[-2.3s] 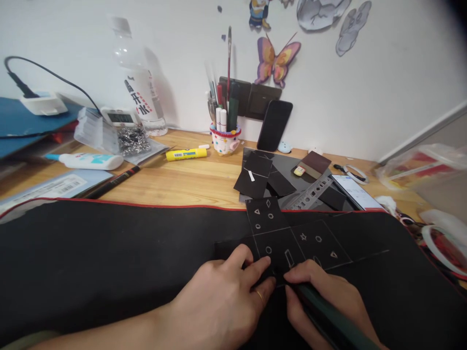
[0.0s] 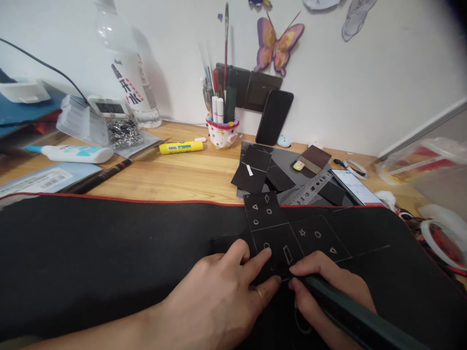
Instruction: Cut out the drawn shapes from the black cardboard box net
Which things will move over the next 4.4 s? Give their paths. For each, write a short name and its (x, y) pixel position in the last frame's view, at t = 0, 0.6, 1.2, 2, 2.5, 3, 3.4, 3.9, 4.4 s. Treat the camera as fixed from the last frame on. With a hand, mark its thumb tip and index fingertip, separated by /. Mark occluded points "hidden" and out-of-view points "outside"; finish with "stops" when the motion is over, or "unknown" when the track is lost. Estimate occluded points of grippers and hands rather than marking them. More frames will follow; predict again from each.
black cardboard box net with drawn shapes: (289, 252) (288, 253) (282, 241) (299, 295) (305, 286) (304, 283) stops
dark green utility knife: (358, 316) (391, 282) outside outside outside outside outside outside outside
left hand: (257, 297)/(278, 278) (246, 280)/(277, 279) (248, 276)/(242, 220) outside/(295, 309) (301, 348)/(318, 322) (306, 344)/(307, 318) (302, 333)/(302, 317) (299, 323)/(309, 315) (295, 325)/(305, 316)
right hand: (298, 274)/(294, 277) (309, 254)/(310, 252) (361, 246)/(362, 235) (348, 295)/(347, 295) (357, 311)/(356, 312) (349, 324)/(336, 326) (346, 324)/(334, 326) (343, 339)/(338, 344) outside

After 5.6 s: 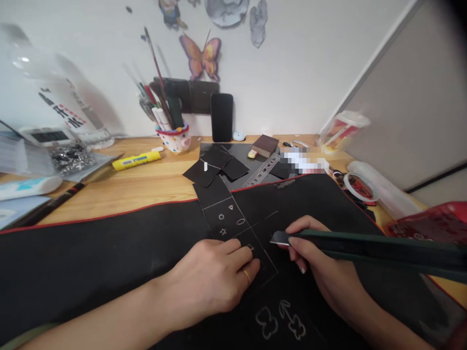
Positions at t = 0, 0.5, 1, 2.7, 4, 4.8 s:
black cardboard box net with drawn shapes: (252, 243) (259, 241) (253, 251) (238, 244) (256, 281) (255, 278)
dark green utility knife: (372, 250) (377, 247) (384, 246) (339, 239) (307, 248) (305, 240)
left hand: (254, 269)/(258, 266) (265, 267)/(255, 272) (176, 206)/(188, 196) (199, 289)/(224, 266) (198, 262)/(223, 270) (201, 319)/(228, 269)
right hand: (289, 237)/(289, 237) (288, 241)/(286, 235) (288, 241)/(287, 239) (277, 236)/(280, 235) (245, 261)/(240, 263) (245, 262)/(239, 264)

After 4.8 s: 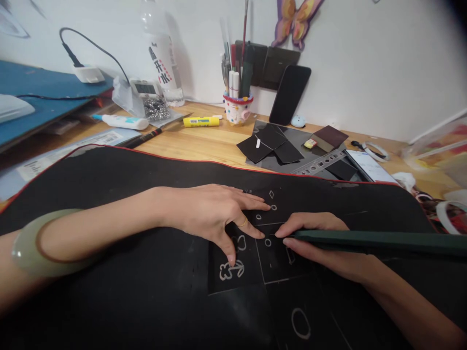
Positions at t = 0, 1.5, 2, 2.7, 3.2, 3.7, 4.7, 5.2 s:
dark green utility knife: (376, 243) (371, 276) (367, 278) (370, 282) (386, 274) (375, 282) (372, 298) (372, 301)
right hand: (285, 239)/(277, 239) (288, 243)/(276, 245) (290, 245)/(278, 248) (291, 244)/(282, 244) (294, 239)/(293, 238) (289, 241)/(285, 242) (289, 246)/(287, 248) (288, 246)/(286, 247)

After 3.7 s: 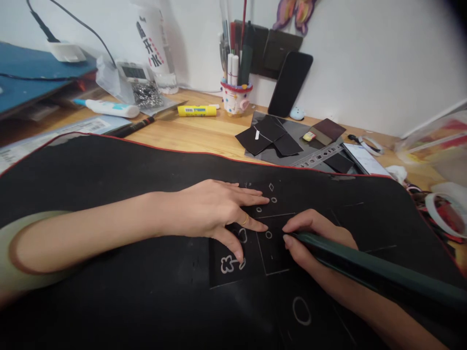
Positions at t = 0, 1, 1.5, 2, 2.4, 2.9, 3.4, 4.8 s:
black cardboard box net with drawn shapes: (287, 251) (285, 251) (285, 252) (285, 253) (290, 252) (292, 246) (303, 217) (275, 199)
dark green utility knife: (376, 270) (373, 286) (374, 288) (381, 296) (410, 305) outside hidden outside
left hand: (243, 260)/(269, 230) (241, 260)/(267, 230) (242, 260)/(267, 230) (242, 262)/(270, 232) (245, 264)/(272, 232) (262, 223)/(277, 175) (254, 187)/(251, 185) (250, 199)/(250, 193)
right hand: (290, 233)/(286, 234) (290, 238)/(289, 240) (289, 238)/(288, 239) (292, 239)/(290, 240) (296, 243)/(293, 246) (361, 233)/(360, 232) (403, 240)/(402, 238) (300, 205)/(300, 206)

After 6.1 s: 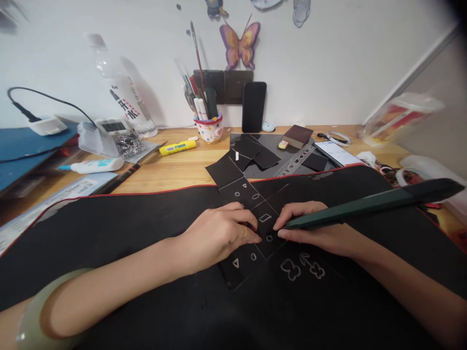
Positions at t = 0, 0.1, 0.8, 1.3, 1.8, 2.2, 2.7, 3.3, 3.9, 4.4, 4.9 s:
dark green utility knife: (369, 206) (367, 205) (359, 201) (342, 187) (351, 193) (352, 194) (353, 192) (363, 227) (378, 257) (376, 256) (372, 254)
left hand: (255, 237)/(262, 244) (255, 237)/(263, 244) (249, 238)/(262, 244) (243, 243)/(269, 250) stops

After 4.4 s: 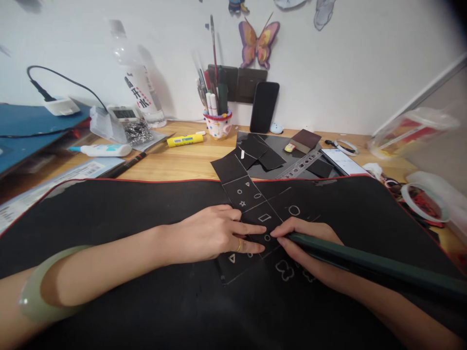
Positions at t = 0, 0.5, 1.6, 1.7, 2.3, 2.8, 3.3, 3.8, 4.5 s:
black cardboard box net with drawn shapes: (263, 216) (264, 217) (264, 216) (263, 216) (263, 216) (264, 216) (263, 217) (252, 224) (250, 239)
dark green utility knife: (372, 264) (369, 263) (366, 270) (365, 272) (367, 277) (371, 273) (402, 261) (397, 248) (393, 228)
left hand: (241, 242)/(265, 248) (240, 242)/(264, 249) (242, 243)/(265, 248) (242, 242)/(265, 249) (242, 244)/(263, 249) (237, 239)/(264, 250) (259, 207)/(268, 183) (236, 209)/(231, 205) (261, 267)/(280, 216)

